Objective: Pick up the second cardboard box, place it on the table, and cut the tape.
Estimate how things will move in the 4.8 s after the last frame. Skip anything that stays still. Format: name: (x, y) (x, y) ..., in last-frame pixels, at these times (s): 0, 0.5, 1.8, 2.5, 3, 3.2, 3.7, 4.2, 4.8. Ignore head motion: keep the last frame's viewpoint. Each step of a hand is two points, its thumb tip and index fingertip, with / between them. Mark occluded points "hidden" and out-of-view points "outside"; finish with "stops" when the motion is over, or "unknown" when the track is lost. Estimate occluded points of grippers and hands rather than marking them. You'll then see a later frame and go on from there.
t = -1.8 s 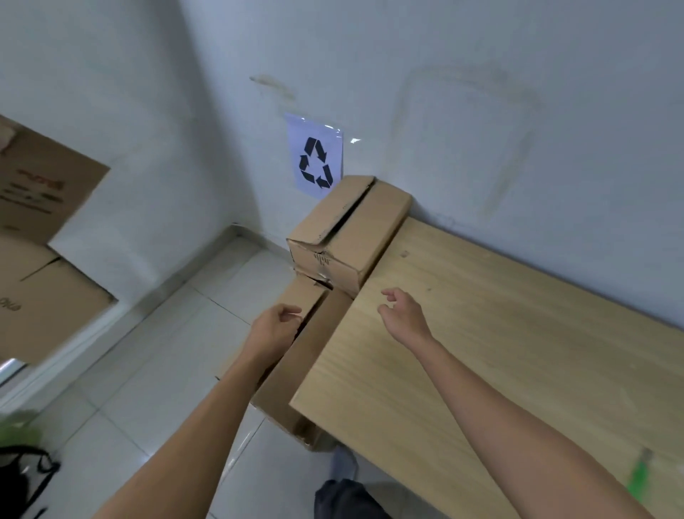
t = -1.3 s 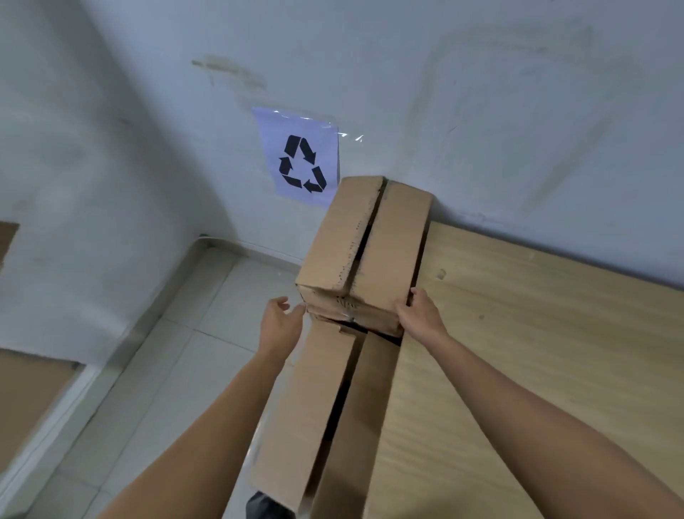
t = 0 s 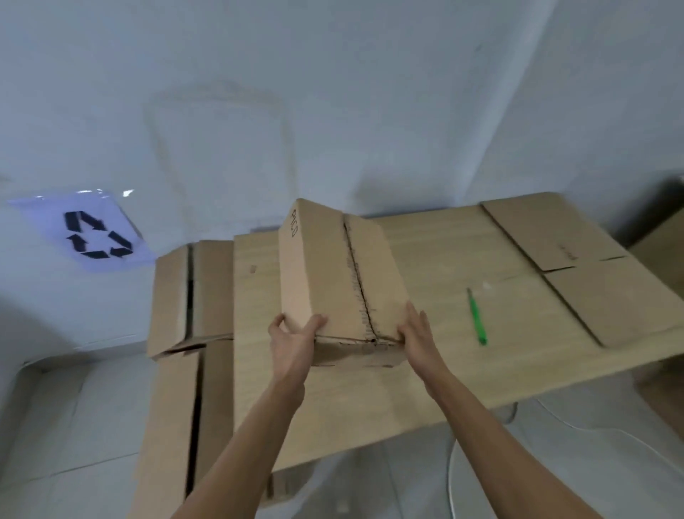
small cardboard box: (342, 284) (365, 271) (390, 261) (418, 261) (406, 274) (415, 279) (435, 312) (434, 314) (427, 304)
green utility knife: (477, 318) (477, 318) (481, 318) (471, 238) (473, 253) (461, 240) (425, 247) (392, 248) (385, 247)
left hand: (326, 316)/(289, 312) (371, 290)/(330, 294) (387, 288)/(352, 270) (432, 277)/(405, 276) (389, 248)/(354, 223) (401, 257)/(356, 233) (394, 261)/(373, 253) (366, 255)/(362, 261) (359, 253)/(354, 260)
right hand: (404, 323)/(407, 300) (400, 297)/(400, 289) (471, 302)/(479, 302) (475, 242)/(469, 241) (476, 259)/(470, 256) (464, 244)/(459, 244) (423, 249)/(420, 250) (389, 246)/(388, 249) (385, 248)/(386, 249)

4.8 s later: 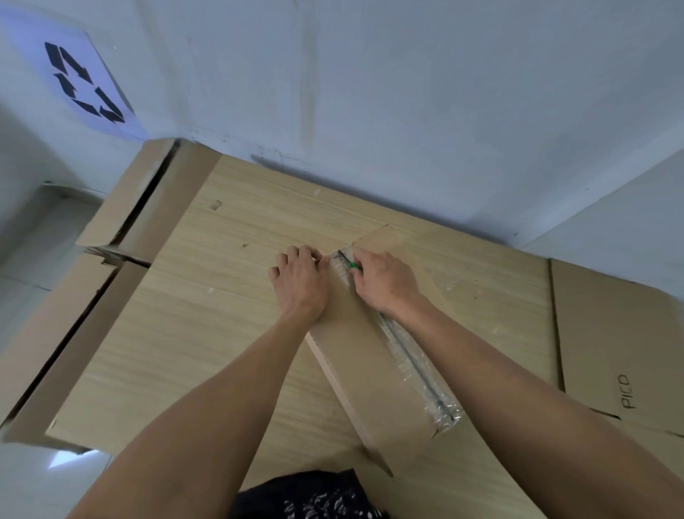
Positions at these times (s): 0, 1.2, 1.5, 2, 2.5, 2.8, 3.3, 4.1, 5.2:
small cardboard box: (379, 353) (373, 345) (372, 345) (380, 331) (378, 327) (377, 326) (379, 328) (377, 322) (390, 319)
green utility knife: (354, 264) (370, 286) (383, 314) (402, 342) (428, 388) (448, 415) (425, 380) (453, 427) (445, 461)
left hand: (322, 253)/(316, 257) (347, 296)/(338, 260) (346, 296)/(336, 262) (371, 320)/(376, 284) (373, 326)/(383, 294) (373, 320)/(382, 289) (383, 331)/(388, 298) (386, 338)/(394, 305) (459, 384)/(455, 375)
right hand: (354, 264)/(357, 266) (371, 283)/(376, 284) (387, 315)/(388, 312) (406, 340)/(409, 341) (431, 388)/(438, 396) (455, 416)/(457, 430) (429, 380)/(432, 390) (460, 429)/(456, 441) (452, 419)/(439, 439)

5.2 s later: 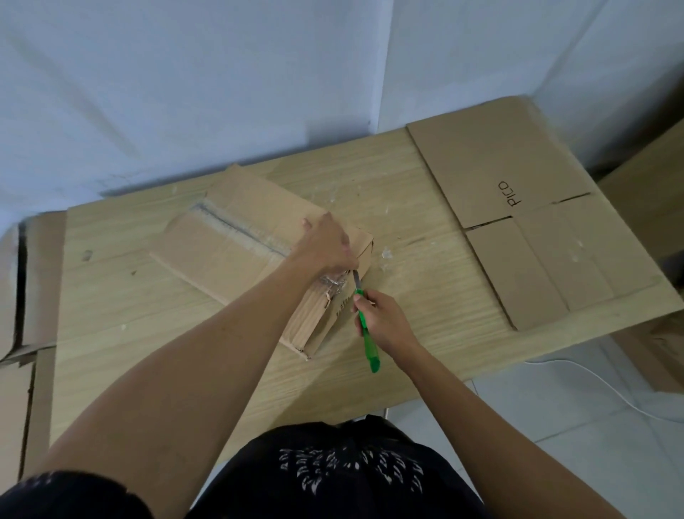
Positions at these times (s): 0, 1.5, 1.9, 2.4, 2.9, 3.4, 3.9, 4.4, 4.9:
small cardboard box: (265, 251) (263, 252) (264, 247) (263, 248) (273, 257) (245, 243) (241, 244) (225, 260) (197, 263)
green utility knife: (367, 330) (371, 307) (351, 316) (361, 293) (338, 327) (348, 294) (295, 265) (315, 242) (320, 288)
left hand: (353, 267)/(346, 262) (333, 303)/(316, 258) (309, 322)/(302, 321) (309, 323)/(300, 327) (207, 255)/(181, 234) (165, 262)/(116, 230) (179, 254)/(180, 249) (189, 301)/(163, 298) (235, 312)/(205, 286)
right hand: (356, 296)/(355, 317) (366, 309)/(366, 321) (343, 315)/(344, 311) (354, 288)/(364, 298) (314, 323)/(323, 324) (334, 281)/(331, 284) (267, 272)/(314, 243) (291, 256)/(315, 253) (303, 268)/(311, 272)

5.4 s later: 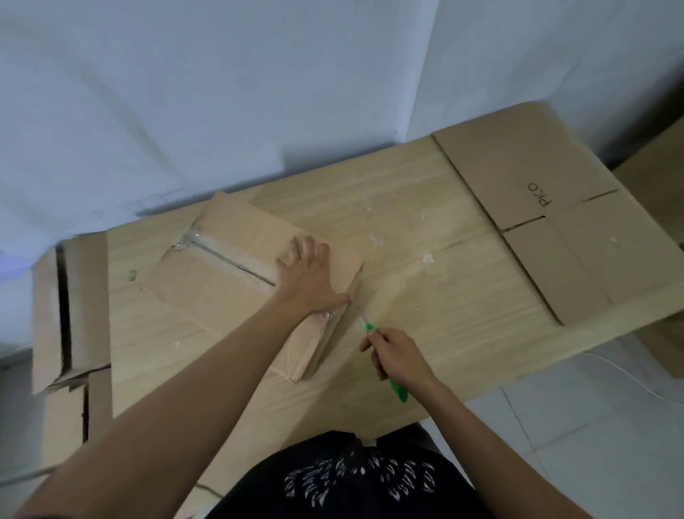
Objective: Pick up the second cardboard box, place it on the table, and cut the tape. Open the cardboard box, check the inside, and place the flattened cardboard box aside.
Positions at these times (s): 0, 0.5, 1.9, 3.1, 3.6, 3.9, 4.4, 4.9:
small cardboard box: (254, 280) (262, 270) (253, 275) (223, 284) (224, 277) (241, 264) (251, 262) (263, 319)
green utility knife: (383, 357) (402, 314) (331, 328) (222, 356) stops
left hand: (350, 296)/(322, 253) (346, 278)/(349, 274) (342, 283)/(343, 281) (247, 367)/(246, 311) (171, 352)/(155, 347) (200, 350)/(144, 378) (257, 342)/(253, 316) (255, 349)/(208, 299)
right hand: (373, 332)/(364, 351) (361, 312)/(358, 327) (341, 338)/(336, 357) (307, 318)/(297, 280) (325, 278)/(334, 238) (273, 317)/(290, 278) (341, 270)/(328, 248) (290, 331)/(325, 265)

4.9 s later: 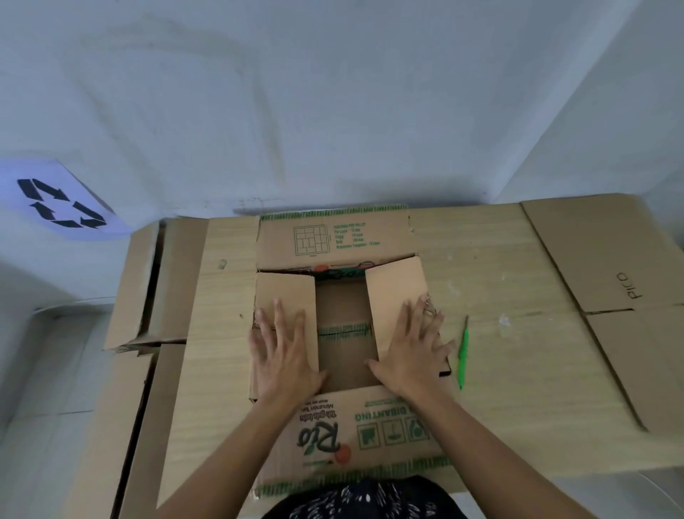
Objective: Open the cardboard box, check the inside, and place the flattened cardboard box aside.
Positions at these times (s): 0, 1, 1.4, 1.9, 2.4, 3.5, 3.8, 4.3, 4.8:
small cardboard box: (344, 337) (330, 317) (343, 288) (336, 248) (318, 256) (344, 248) (338, 268) (316, 285) (317, 283)
left hand: (329, 365)/(300, 305) (269, 349)/(275, 371) (268, 308)/(277, 310) (230, 281)/(229, 265) (255, 258)/(257, 246) (278, 247)/(285, 251) (261, 263)/(272, 268) (237, 316)/(222, 311) (269, 274)/(265, 216)
right hand: (365, 356)/(413, 301) (403, 321)/(435, 286) (285, 357)/(299, 338) (294, 242)/(302, 231) (406, 172)/(375, 176) (364, 280)/(415, 231) (433, 260)/(440, 230) (382, 306)/(362, 264) (379, 318)/(354, 275)

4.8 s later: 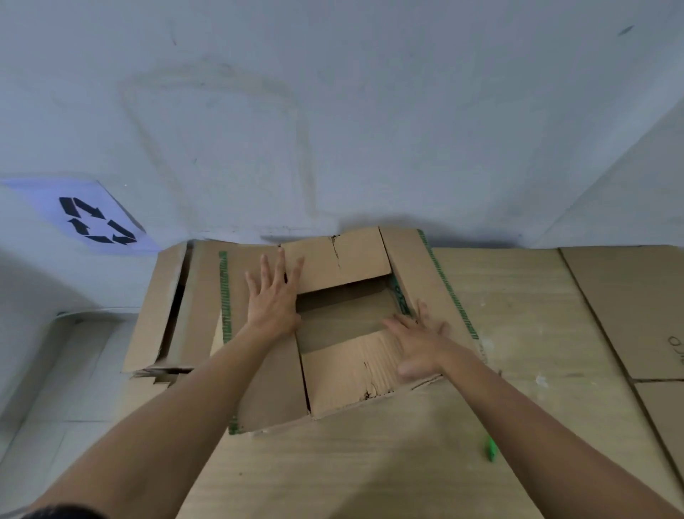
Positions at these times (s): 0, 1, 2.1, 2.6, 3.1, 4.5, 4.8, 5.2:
small cardboard box: (344, 326) (350, 339) (393, 391) (386, 395) (344, 368) (336, 378) (335, 372) (333, 373)
left hand: (296, 312)/(296, 253) (220, 254)/(231, 259) (334, 343)/(379, 365) (326, 336)/(342, 341) (275, 361)/(296, 363) (313, 394)/(294, 343) (336, 425)/(311, 361) (329, 419)/(308, 358)
right hand: (408, 371)/(383, 320) (519, 408)/(476, 364) (402, 324)/(409, 349) (356, 366)/(336, 337) (419, 392)/(402, 380) (376, 373)/(392, 334) (347, 393)/(376, 351) (353, 391)/(376, 348)

